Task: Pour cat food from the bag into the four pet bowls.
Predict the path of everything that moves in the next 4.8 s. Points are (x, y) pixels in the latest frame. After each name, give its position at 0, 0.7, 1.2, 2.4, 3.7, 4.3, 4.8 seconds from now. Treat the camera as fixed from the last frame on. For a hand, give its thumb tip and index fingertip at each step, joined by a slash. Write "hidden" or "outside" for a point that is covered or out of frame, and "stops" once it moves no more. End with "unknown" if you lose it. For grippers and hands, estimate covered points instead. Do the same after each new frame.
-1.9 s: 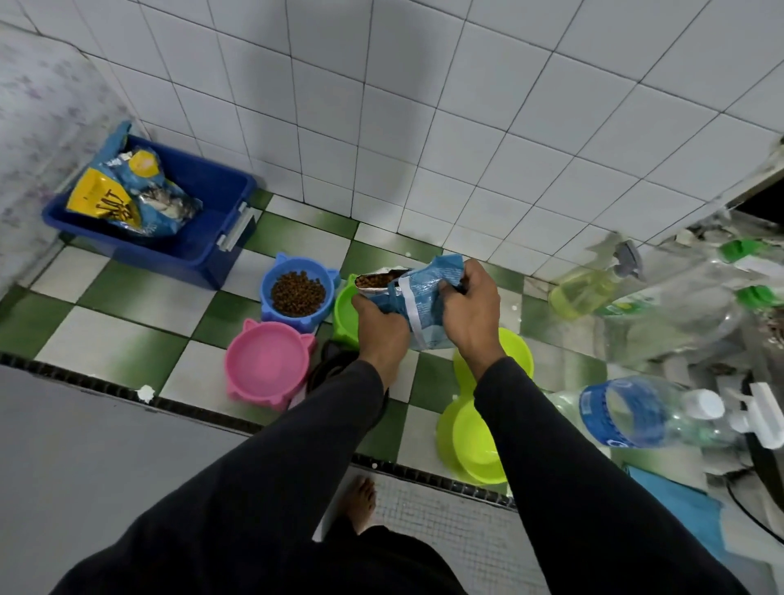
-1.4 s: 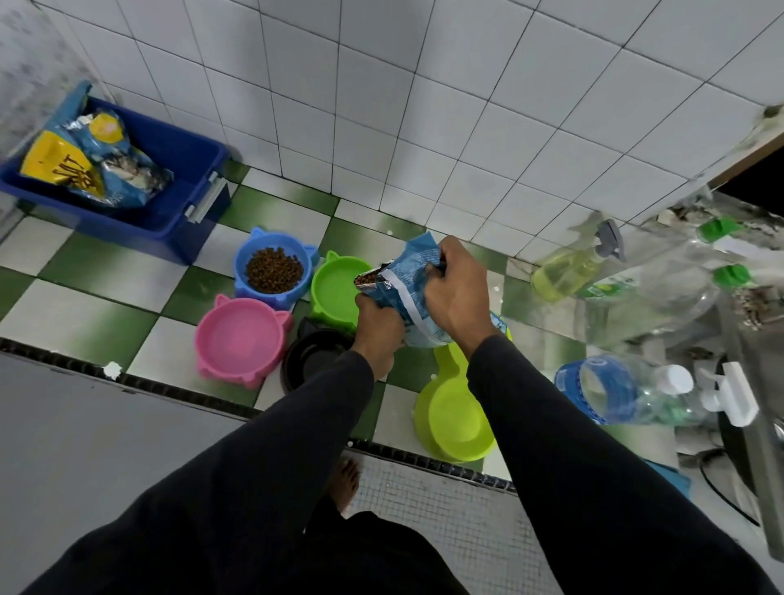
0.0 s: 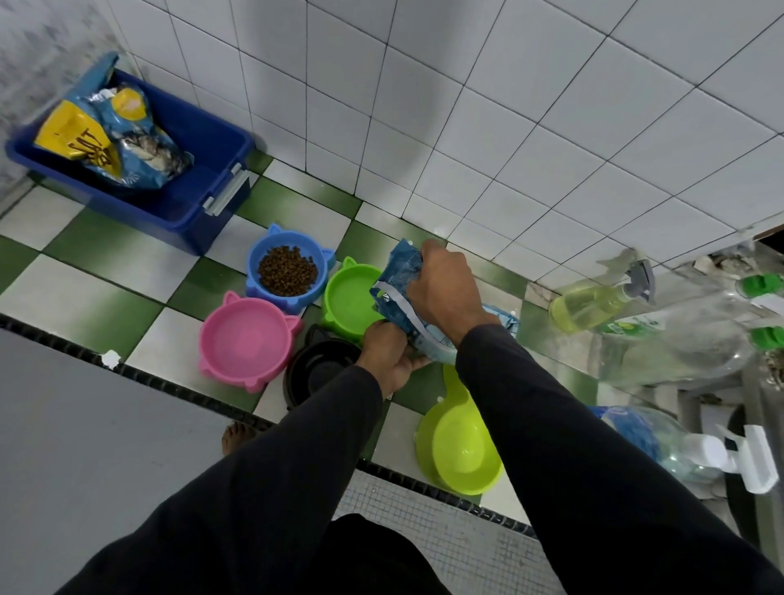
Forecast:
light blue cat food bag with white stripe: (410, 301) (403, 300) (405, 303) (405, 298) (434, 338) (419, 385) (393, 423)
left hand: (411, 329)/(425, 320) (409, 329)/(421, 315) (410, 343)/(421, 314) (405, 342)/(414, 309) (415, 345)/(404, 319) (392, 396)/(389, 359) (374, 433)/(368, 406)
right hand: (422, 275)/(423, 268) (412, 273)/(417, 262) (412, 273)/(416, 264) (416, 269)/(417, 263) (466, 313)/(468, 316) (450, 372)/(458, 370) (434, 404)/(436, 407)

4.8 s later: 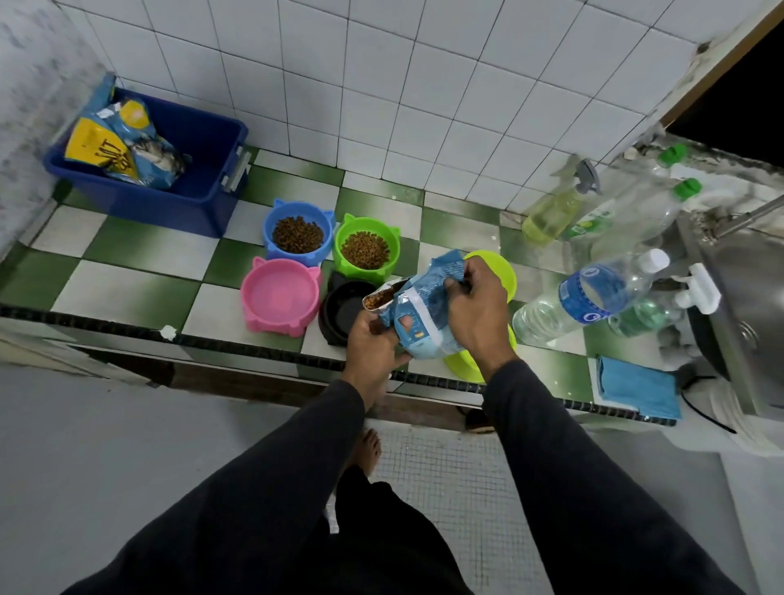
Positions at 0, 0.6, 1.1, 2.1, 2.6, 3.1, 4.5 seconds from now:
light blue cat food bag with white stripe: (424, 309) (403, 307) (399, 302) (393, 298) (392, 298) (394, 297) (416, 292)
left hand: (410, 322)/(399, 308) (407, 326)/(408, 315) (407, 321)/(410, 311) (403, 316)/(408, 314) (407, 323)/(412, 313) (409, 321)/(414, 314) (402, 307)/(394, 282)
right hand: (452, 281)/(455, 282) (424, 279)/(423, 275) (409, 276)/(409, 270) (406, 271)/(403, 266) (406, 274)/(402, 266) (407, 271)/(406, 267) (433, 265)/(433, 264)

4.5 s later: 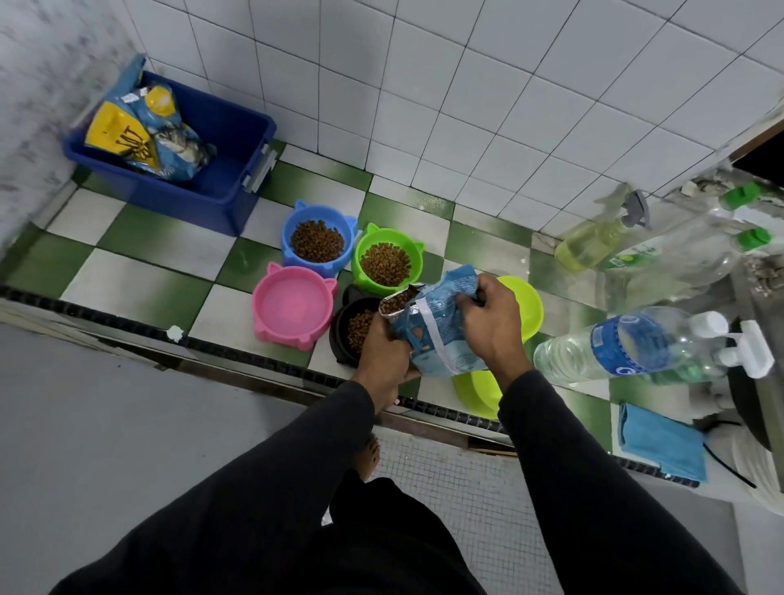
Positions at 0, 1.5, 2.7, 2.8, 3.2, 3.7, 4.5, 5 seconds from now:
light blue cat food bag with white stripe: (436, 324) (324, 286) (309, 290) (310, 290) (306, 293) (315, 296) (328, 297) (329, 291)
left hand: (418, 337)/(413, 309) (320, 301)/(307, 284) (314, 306)/(323, 293) (316, 305)/(324, 293) (317, 308)/(331, 302) (323, 310)/(336, 309) (334, 313)/(346, 308) (333, 313)/(341, 304)
right hand: (458, 297)/(457, 296) (325, 249)/(332, 251) (302, 245)/(308, 242) (303, 245)/(308, 242) (300, 246)/(305, 241) (315, 250)/(318, 249) (327, 249)/(328, 249) (328, 245)/(329, 248)

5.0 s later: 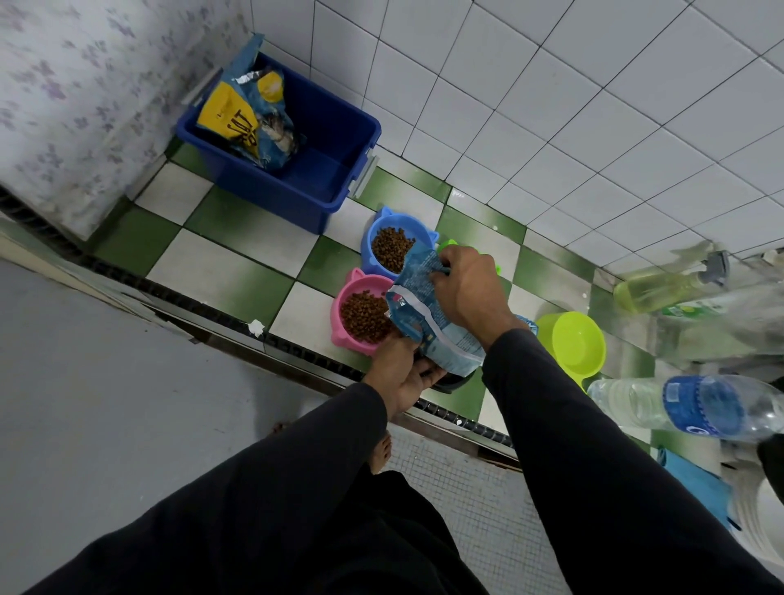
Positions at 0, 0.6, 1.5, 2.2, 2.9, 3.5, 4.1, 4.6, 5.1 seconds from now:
light blue cat food bag with white stripe: (426, 313) (430, 318) (491, 307) (534, 281) (526, 255) (486, 232) (368, 153) (331, 128) (313, 153)
left hand: (425, 334)/(428, 323) (430, 334)/(428, 318) (479, 318)/(470, 296) (556, 276)/(549, 238) (532, 214)/(519, 224) (457, 189)/(467, 189) (350, 63)/(331, 68) (316, 45)/(324, 38) (331, 92)/(334, 92)
right hand: (438, 269)/(439, 272) (440, 277)/(449, 283) (525, 292)/(528, 288) (587, 271)/(566, 254) (591, 247)/(592, 244) (546, 215)/(536, 210) (417, 140)/(412, 138) (335, 142)/(341, 134) (305, 156)/(312, 147)

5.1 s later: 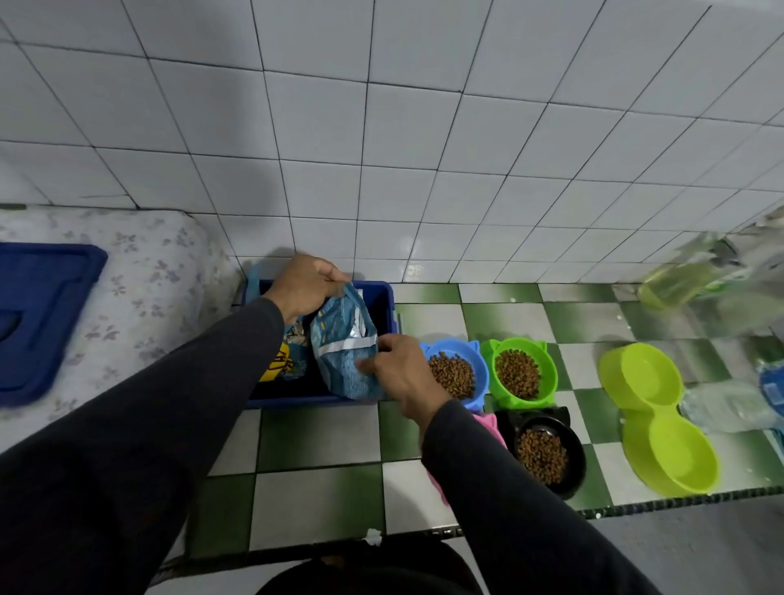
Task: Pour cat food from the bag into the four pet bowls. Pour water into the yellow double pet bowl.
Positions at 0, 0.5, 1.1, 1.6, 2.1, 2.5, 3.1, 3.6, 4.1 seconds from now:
light blue cat food bag with white stripe: (344, 341) (344, 338) (344, 336) (360, 327) (360, 327) (360, 327) (360, 327) (360, 327) hidden
blue plastic box lid with handle: (22, 319) (22, 319) (22, 319) (22, 319) (22, 319) outside (41, 320) (201, 307) (330, 325)
left hand: (342, 289)/(346, 288) (327, 308)/(337, 286) (300, 337)/(297, 313) (220, 387)/(189, 350) outside outside outside (115, 299)/(85, 269) (247, 329)/(250, 285)
right hand: (355, 365)/(358, 354) (360, 352)/(364, 346) (354, 329)/(366, 284) (286, 371)/(276, 311) (38, 414)/(64, 331) outside/(34, 302) outside/(67, 275) (222, 301)/(248, 269) (377, 316)/(388, 293)

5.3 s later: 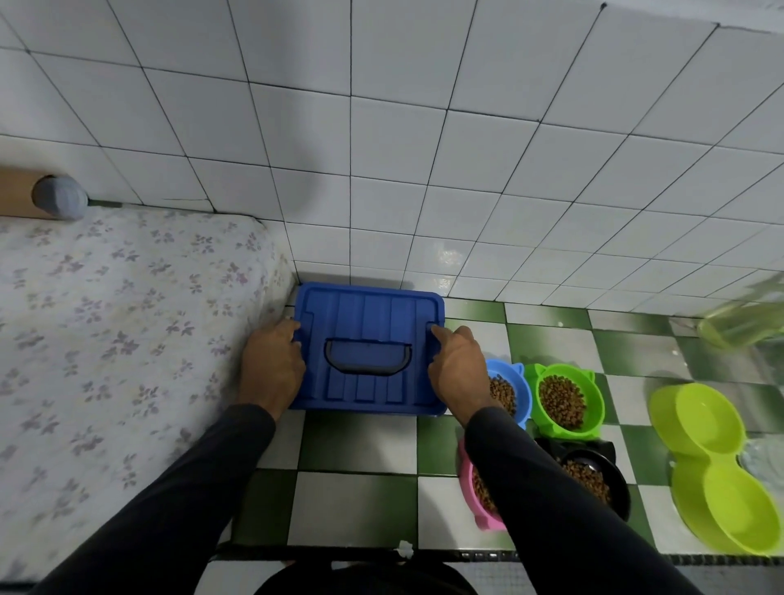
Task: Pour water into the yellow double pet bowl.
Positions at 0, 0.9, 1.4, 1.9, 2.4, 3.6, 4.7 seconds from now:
left hand: (294, 345)/(296, 325) (293, 340)/(290, 329) (299, 348)/(296, 322) (323, 349)/(305, 319) (356, 359)/(347, 333) (731, 497)/(728, 464) outside
right hand: (438, 356)/(433, 327) (445, 353)/(449, 336) (434, 356)/(441, 335) (420, 364)/(437, 332) (458, 372)/(463, 355) outside outside

